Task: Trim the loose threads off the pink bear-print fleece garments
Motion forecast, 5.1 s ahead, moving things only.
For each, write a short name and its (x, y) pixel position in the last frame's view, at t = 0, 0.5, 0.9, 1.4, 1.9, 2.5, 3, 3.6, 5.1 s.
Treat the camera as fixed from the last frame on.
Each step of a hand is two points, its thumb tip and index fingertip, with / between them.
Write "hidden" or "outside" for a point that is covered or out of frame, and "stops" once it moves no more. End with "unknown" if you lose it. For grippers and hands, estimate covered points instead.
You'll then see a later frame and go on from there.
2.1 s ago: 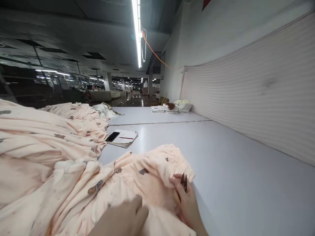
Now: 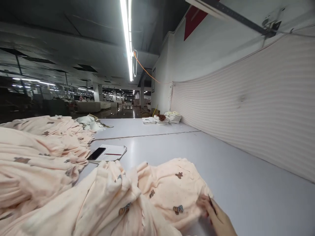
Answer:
black thread snips: (212, 205) (217, 212) (223, 220) outside outside outside outside outside outside
pink bear-print fleece garment: (93, 218) (74, 210) stops
pink bear-print fleece garment: (175, 190) (175, 190) (174, 234) outside outside outside outside outside outside

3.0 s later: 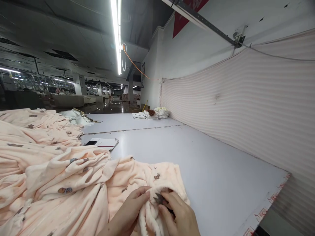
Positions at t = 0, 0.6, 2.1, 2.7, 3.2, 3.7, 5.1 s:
black thread snips: (163, 202) (158, 201) (167, 201) (163, 202) (167, 201) (167, 220) (173, 220)
left hand: (154, 193)/(156, 193) (154, 191)/(156, 192) (151, 192)/(155, 190) (150, 194)/(158, 187) (151, 193)/(161, 193) (143, 202)/(145, 196) (143, 195)/(147, 191)
right hand: (164, 205)/(159, 196) (160, 207)/(156, 198) (162, 203)/(160, 195) (162, 204)/(159, 195) (166, 202)/(161, 195) (158, 223)/(157, 211) (169, 213)/(161, 213)

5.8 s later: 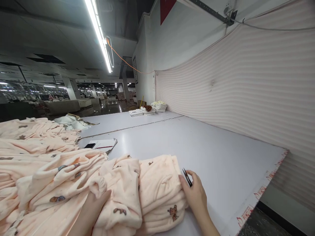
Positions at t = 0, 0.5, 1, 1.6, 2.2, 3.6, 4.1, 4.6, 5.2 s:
black thread snips: (187, 178) (171, 198) (165, 213) (158, 197) (167, 190) (154, 207) (156, 207) (162, 211) (155, 210)
pink bear-print fleece garment: (160, 187) (141, 199) (147, 194) (147, 203) (149, 200) (143, 205) (142, 201) (140, 199) (138, 197)
right hand: (180, 178)/(182, 175) (161, 197)/(161, 193) (156, 207)/(157, 210) (159, 200)/(153, 193) (162, 193)/(160, 184) (154, 208)/(148, 200) (156, 210)/(153, 213) (155, 213)/(154, 208) (153, 212)/(151, 209)

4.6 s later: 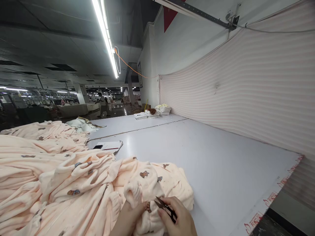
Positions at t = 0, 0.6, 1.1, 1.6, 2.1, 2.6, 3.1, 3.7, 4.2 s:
black thread snips: (166, 208) (159, 207) (183, 191) (189, 187) (181, 199) (168, 202) (171, 202) (171, 206) (163, 198)
pink bear-print fleece garment: (175, 184) (175, 184) (175, 184) (171, 182) (169, 198) (159, 201) (157, 204) (153, 198) (151, 196)
right hand: (159, 209)/(158, 205) (157, 209)/(155, 206) (175, 187)/(176, 187) (180, 184)/(181, 180) (175, 195)/(174, 185) (168, 205)/(163, 197) (169, 202)/(164, 197) (168, 212)/(163, 200) (162, 200)/(156, 194)

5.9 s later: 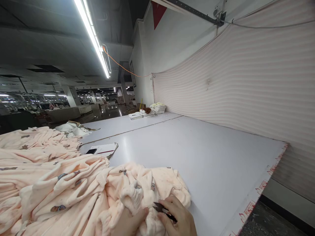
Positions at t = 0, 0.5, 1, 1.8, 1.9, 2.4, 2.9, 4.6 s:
black thread snips: (164, 211) (184, 179) (182, 186) (169, 176) (169, 177) (174, 187) (174, 208) (166, 210)
pink bear-print fleece garment: (143, 203) (126, 196) hidden hidden hidden hidden hidden hidden
pink bear-print fleece garment: (172, 184) (172, 184) (174, 184) (148, 190) (147, 189) (144, 190) (145, 189) (148, 200)
left hand: (149, 207)/(148, 198) (154, 201)/(156, 196) (166, 203)/(165, 185) (152, 198)/(155, 190) (151, 198)/(155, 190) (153, 203)/(155, 196) (141, 193)/(146, 185) (145, 207)/(144, 190)
right hand: (161, 213)/(157, 204) (182, 178)/(182, 177) (174, 190)/(175, 192) (169, 174)/(169, 176) (169, 177)/(168, 177) (170, 186)/(168, 179) (167, 212)/(166, 205) (160, 209)/(158, 203)

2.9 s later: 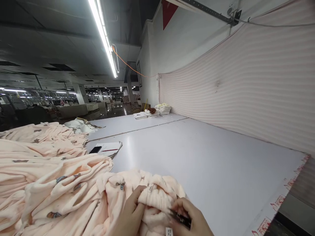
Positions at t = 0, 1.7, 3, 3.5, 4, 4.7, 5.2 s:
black thread snips: (181, 218) (171, 220) (190, 202) (192, 198) (187, 214) (182, 203) (180, 214)
pink bear-print fleece garment: (157, 203) (159, 215) hidden hidden hidden hidden hidden
pink bear-print fleece garment: hidden (187, 207) (187, 207) (182, 217) (175, 224) (178, 222) (173, 223)
left hand: (145, 198)/(151, 191) (149, 214)/(148, 195) unknown
right hand: (173, 222)/(171, 214) (166, 218)/(163, 211) (186, 200)/(190, 206) (186, 197)/(183, 198) (183, 208)/(181, 197) (178, 202)/(179, 205) (172, 207)/(172, 216)

